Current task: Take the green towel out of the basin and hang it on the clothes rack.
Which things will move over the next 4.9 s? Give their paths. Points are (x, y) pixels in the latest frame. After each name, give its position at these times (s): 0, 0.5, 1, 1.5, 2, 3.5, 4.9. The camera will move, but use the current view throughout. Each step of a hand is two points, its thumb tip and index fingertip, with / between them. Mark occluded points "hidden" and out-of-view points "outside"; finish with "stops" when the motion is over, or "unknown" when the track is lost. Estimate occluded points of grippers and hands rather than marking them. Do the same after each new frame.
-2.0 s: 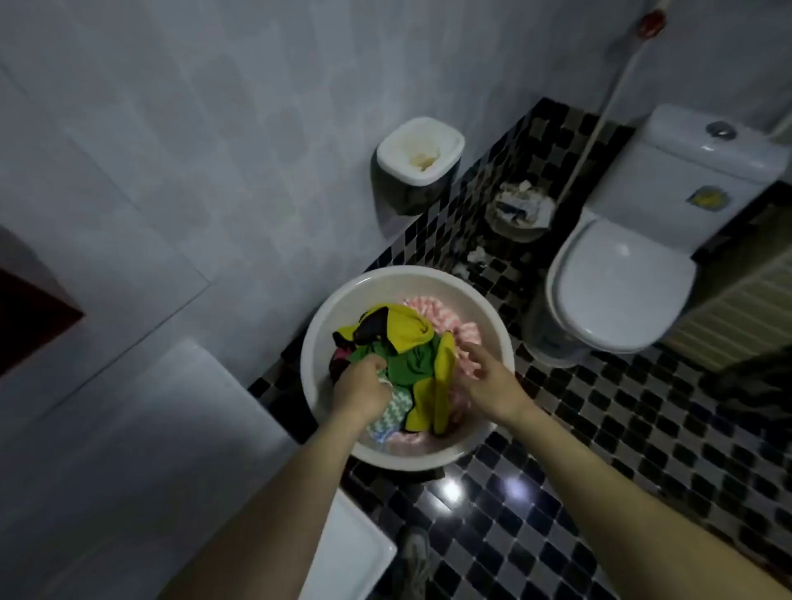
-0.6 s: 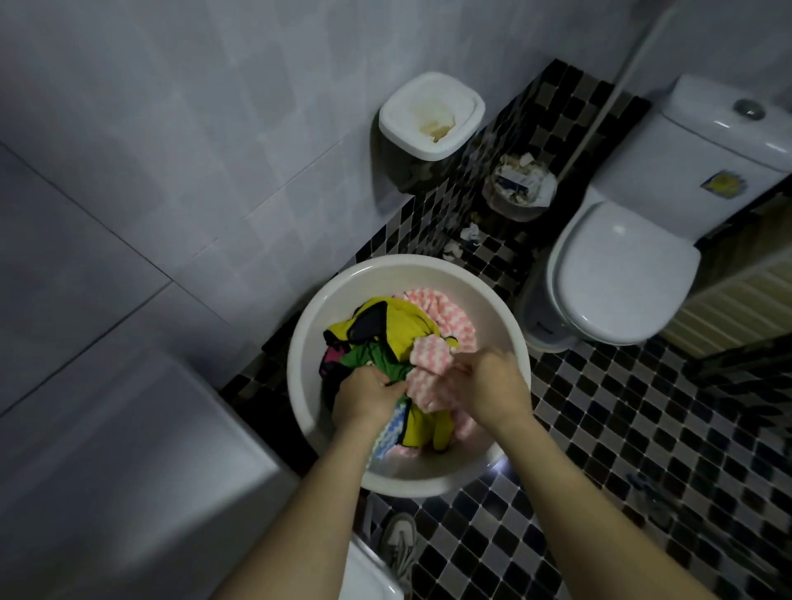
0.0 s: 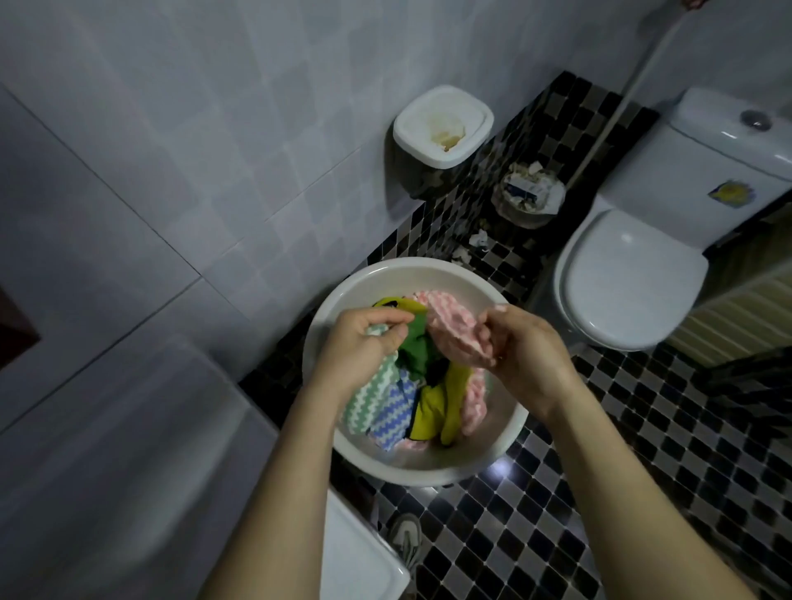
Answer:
green towel: (416, 346) (437, 365) (519, 419) outside hidden hidden outside
pink and white zigzag towel: (458, 332) (497, 414) (617, 467) outside hidden hidden outside
green and white zigzag towel: (369, 390) (370, 371) (431, 436) hidden hidden hidden hidden
left hand: (407, 326)/(419, 315) (420, 286)/(448, 294) (547, 374)/(577, 359) outside outside unknown
right hand: (483, 316)/(475, 320) (453, 370)/(441, 352) (586, 379)/(574, 375) outside unknown

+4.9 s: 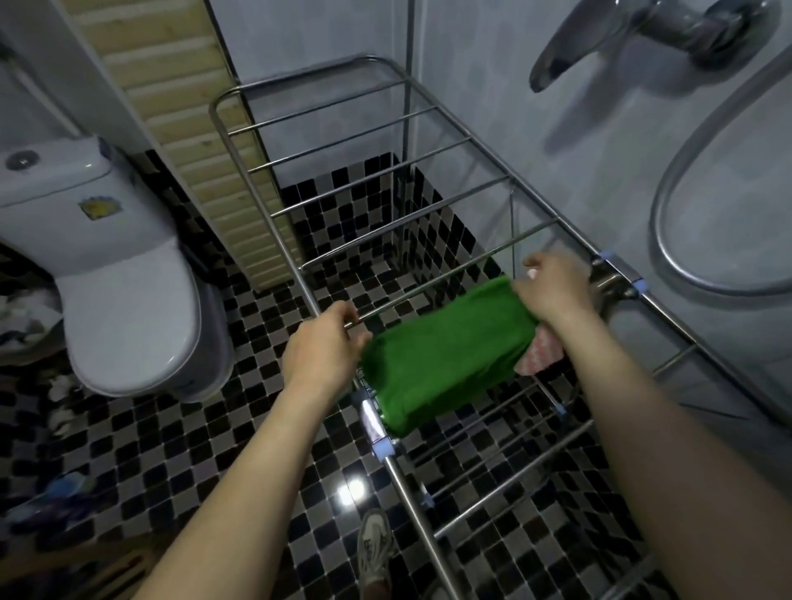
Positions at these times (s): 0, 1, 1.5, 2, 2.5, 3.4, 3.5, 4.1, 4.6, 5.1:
green towel: (448, 353) (465, 380) (469, 382) stops
pink and white zigzag towel: (540, 349) (541, 362) (545, 370) (565, 460) (678, 545) outside outside (547, 524) (532, 525) (524, 531)
green and white zigzag towel: hidden hidden hidden hidden (510, 598) hidden hidden (382, 568) hidden hidden
left hand: (371, 328)/(360, 319) (395, 396)/(391, 390) (402, 401)/(389, 399) (573, 440)/(548, 404) (588, 468)/(611, 475) (588, 532)/(578, 525) (542, 530)/(531, 539) (443, 476)/(436, 495) (465, 517)/(451, 507) (456, 516)/(438, 511)
right hand: (518, 278)/(522, 269) (538, 303)/(535, 295) (551, 312)/(542, 303) (605, 360)/(579, 334) (683, 449)/(666, 428) (732, 474)/(715, 483) (742, 462)/(729, 467) (590, 414)/(575, 401) (581, 427)/(587, 419) (572, 431)/(572, 427)

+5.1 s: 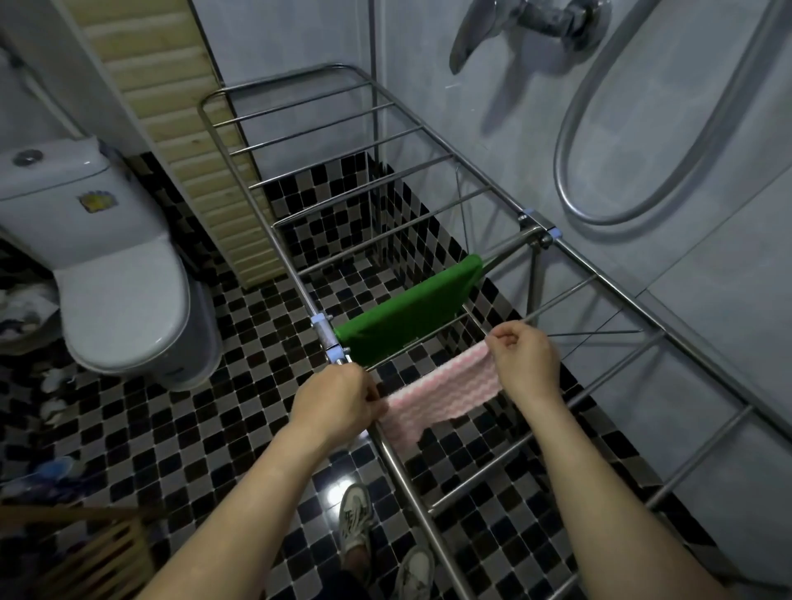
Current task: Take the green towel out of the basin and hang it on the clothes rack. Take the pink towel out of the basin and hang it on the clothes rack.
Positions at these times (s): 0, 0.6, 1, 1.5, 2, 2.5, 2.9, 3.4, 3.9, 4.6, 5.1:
pink and white zigzag towel: (439, 396) (460, 409) stops
green and white zigzag towel: hidden (360, 436) (419, 496) outside outside outside (525, 503) (530, 517) (518, 509) (494, 510) (514, 522)
left hand: (391, 397)/(378, 398) (371, 337)/(383, 321) (391, 411)/(385, 353) (399, 462)/(416, 481) (521, 592)/(516, 574) (535, 480)/(554, 503) (436, 444)/(439, 450) (453, 490)/(449, 476) (441, 475)/(440, 470) (452, 499)/(453, 482) (200, 585)/(225, 553)
right hand: (489, 336)/(490, 335) (423, 355)/(394, 358) (433, 395)/(423, 391) (425, 513)/(433, 447) (564, 482)/(550, 487) (613, 521)/(608, 516) (536, 415)/(539, 399) (554, 424)/(564, 419) (557, 423)/(557, 428) (516, 447)/(500, 434) (319, 495)/(304, 475)

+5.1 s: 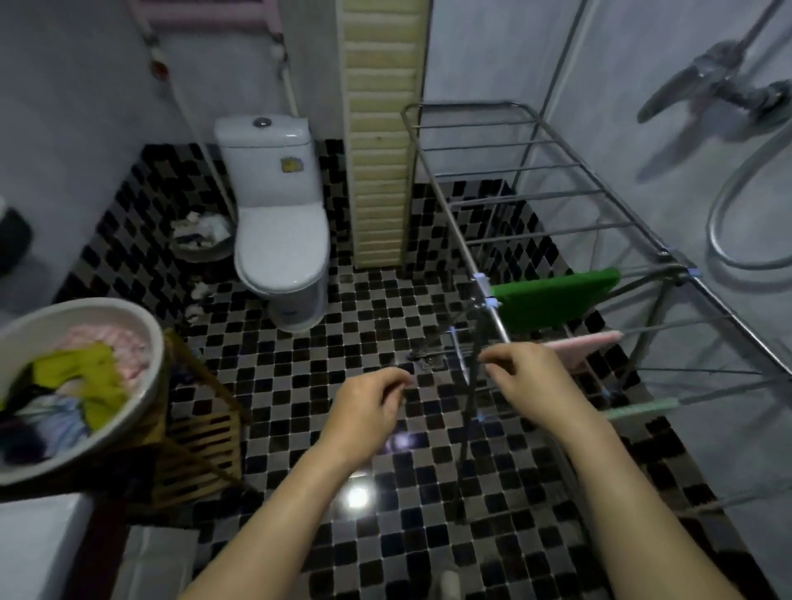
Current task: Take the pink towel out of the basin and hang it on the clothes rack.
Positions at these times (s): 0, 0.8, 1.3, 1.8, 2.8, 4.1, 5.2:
yellow towel with dark backing: (101, 390) (101, 390) (99, 390) (83, 352) (46, 314) (219, 262) (502, 188)
pink and white zigzag towel: hidden (62, 388) (62, 388) outside (2, 311) (205, 314) (418, 208)
blue and white zigzag towel: (54, 424) (54, 424) (66, 421) (3, 372) outside (209, 253) (436, 145)
left hand: (402, 385)/(417, 374) (31, 415)/(42, 401) (53, 428)/(31, 423) outside outside (225, 242)/(218, 227) (465, 132)/(477, 125)
right hand: (483, 364)/(470, 352) (88, 344)/(89, 336) (95, 353)/(72, 337) (75, 321)/(65, 318) outside/(4, 309) (241, 233)/(224, 205) (513, 169)/(511, 166)

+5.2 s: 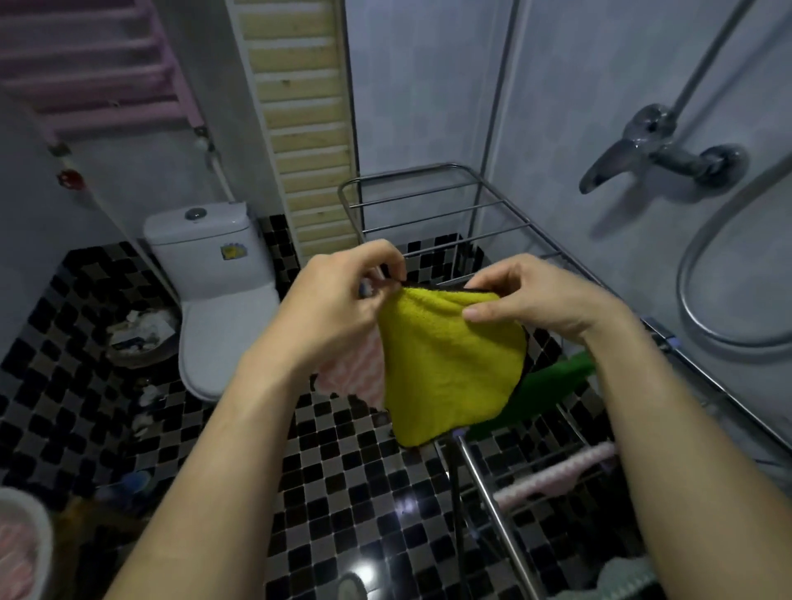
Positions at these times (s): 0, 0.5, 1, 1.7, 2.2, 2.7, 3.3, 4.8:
yellow towel with dark backing: (450, 361) (463, 309) (494, 311) (475, 348) (474, 340) (472, 334) (469, 341) (469, 341)
pink and white zigzag towel: (355, 369) (375, 350) (411, 356) (400, 347) (400, 368) (397, 369) (419, 295) (446, 275)
blue and white zigzag towel: (366, 288) (401, 285) (421, 301) hidden hidden hidden (393, 293) (395, 313)
left hand: (394, 283)/(407, 278) (429, 300)/(422, 294) (441, 298)/(440, 292) (423, 308)/(422, 302) (429, 331)/(429, 329) (433, 338)/(435, 335) (406, 255)/(417, 275) (429, 270)/(438, 250)
right hand: (463, 314)/(460, 309) (537, 262)/(532, 248) (558, 280)/(557, 270) (525, 297)/(535, 285) (525, 311)/(527, 305) (519, 308)/(516, 301) (426, 290)/(427, 272) (461, 250)/(450, 249)

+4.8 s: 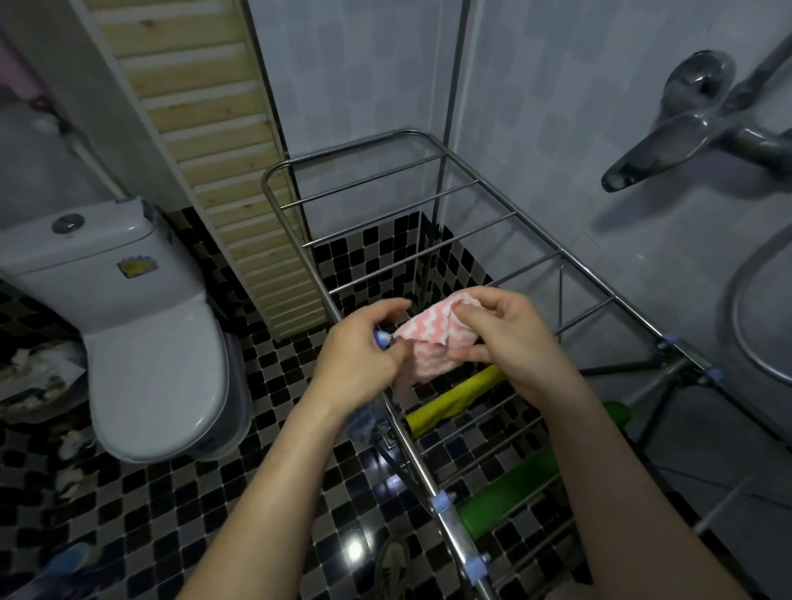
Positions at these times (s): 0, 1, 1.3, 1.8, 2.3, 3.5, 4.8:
pink and white zigzag towel: (433, 336) (438, 338) (435, 326) (436, 325) (408, 303) (416, 325) (443, 397)
blue and white zigzag towel: (366, 418) (388, 392) (375, 383) (360, 383) (334, 367) (343, 398) (407, 483)
left hand: (409, 340)/(418, 305) (440, 310)/(435, 313) (416, 279)/(423, 289) (394, 300)/(402, 293) (351, 283)/(354, 291) (371, 341)/(376, 333) (429, 580)/(389, 510)
right hand: (454, 307)/(438, 308) (439, 303)/(432, 291) (480, 301)/(463, 302) (473, 318)/(468, 313) (454, 266)/(459, 256) (462, 302)/(465, 302) (397, 420)/(374, 422)

